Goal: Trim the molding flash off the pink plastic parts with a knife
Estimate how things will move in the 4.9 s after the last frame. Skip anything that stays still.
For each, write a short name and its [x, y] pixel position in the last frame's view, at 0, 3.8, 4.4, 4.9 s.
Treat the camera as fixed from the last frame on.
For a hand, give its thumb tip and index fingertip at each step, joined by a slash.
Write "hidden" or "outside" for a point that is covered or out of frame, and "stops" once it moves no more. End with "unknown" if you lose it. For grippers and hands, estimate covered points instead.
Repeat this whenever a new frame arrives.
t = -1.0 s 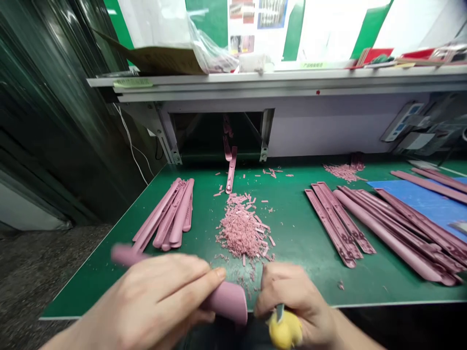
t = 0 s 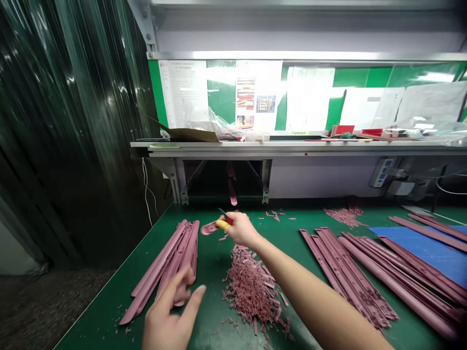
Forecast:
utility knife with red handle: [228, 219] [270, 319] outside [257, 322]
long pink plastic shell: [217, 226] outside outside outside
left hand: [203, 284]/[189, 269] [225, 342]/[227, 332] unknown
right hand: [219, 225]/[220, 222] [273, 325]/[262, 333] outside [242, 334]/[252, 320]

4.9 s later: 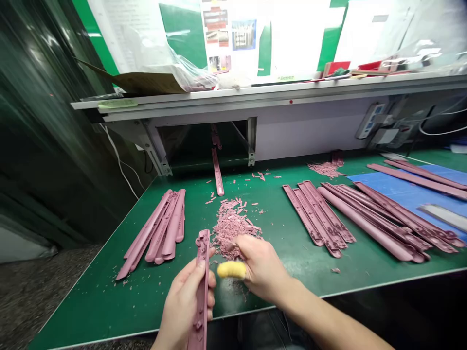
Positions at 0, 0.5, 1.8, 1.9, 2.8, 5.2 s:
utility knife with red handle: [235, 262] [228, 271] [237, 314] [226, 345] [259, 320] [223, 191]
long pink plastic shell: [201, 295] [210, 325] [161, 303] [140, 293] [176, 278] [308, 230]
left hand: [210, 258]/[212, 251] [216, 270]/[217, 255] [153, 247]/[168, 245] [128, 265]/[142, 240] unknown
right hand: [219, 272]/[232, 261] [214, 285]/[233, 279] [230, 322]/[219, 309] outside/[213, 345] [223, 332]/[228, 333] [221, 192]/[224, 189]

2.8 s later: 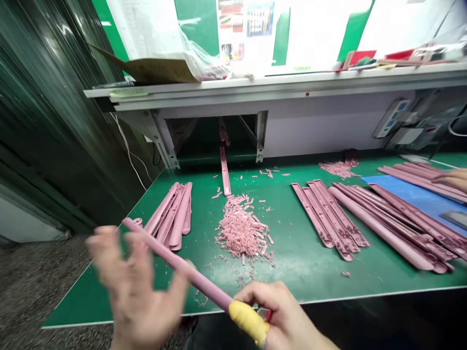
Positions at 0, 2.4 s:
utility knife with red handle: [266, 315] [229, 185]
long pink plastic shell: [184, 268] [320, 227]
right hand: [229, 324]/[233, 325] [227, 185]/[230, 183]

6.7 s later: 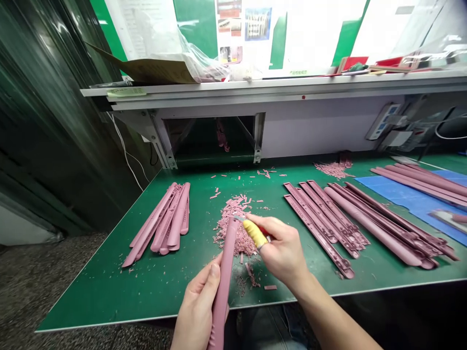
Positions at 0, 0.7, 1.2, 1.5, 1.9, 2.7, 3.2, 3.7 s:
utility knife with red handle: [250, 225] [235, 250] [226, 349] [236, 243] [237, 248] [242, 311] [237, 311] [257, 321]
long pink plastic shell: [224, 282] [215, 304] [196, 290] [215, 289] [220, 289] [178, 276] [142, 279] [182, 270]
left hand: [221, 265]/[228, 252] [220, 273]/[221, 259] [201, 234]/[205, 228] [215, 268]/[221, 260] [216, 277]/[223, 267] [165, 242]/[174, 226] [189, 313]/[169, 252] [173, 257]/[128, 233]
right hand: [252, 228]/[246, 218] [224, 254]/[240, 259] outside [226, 248]/[232, 260] [228, 255]/[240, 273] [232, 318]/[222, 304] [223, 316]/[218, 321] [220, 331]/[223, 328]

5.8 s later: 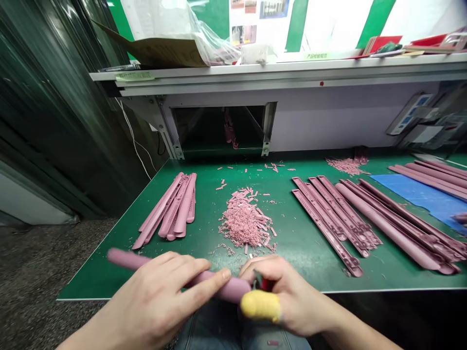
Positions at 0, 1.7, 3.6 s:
utility knife with red handle: hidden [219, 330] [266, 260]
long pink plastic shell: [179, 274] [205, 255] [311, 221]
left hand: [187, 295]/[220, 277] [209, 225]/[210, 217] unknown

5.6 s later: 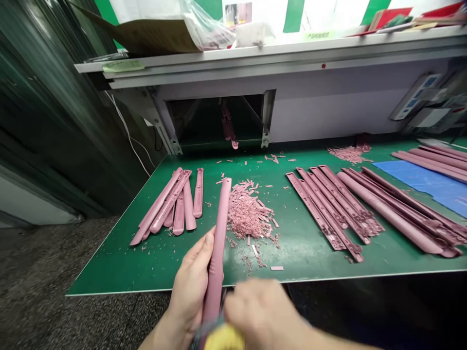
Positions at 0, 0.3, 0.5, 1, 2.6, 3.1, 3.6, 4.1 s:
utility knife with red handle: [219, 325] [232, 286] [242, 258] [278, 186] [254, 222] [253, 225] [250, 228] [237, 297]
long pink plastic shell: [217, 255] [209, 254] [218, 253] hidden [230, 253] [224, 253] [218, 254] [143, 228]
left hand: [215, 233]/[220, 232] [208, 218]/[211, 218] [219, 226]/[223, 221] unknown

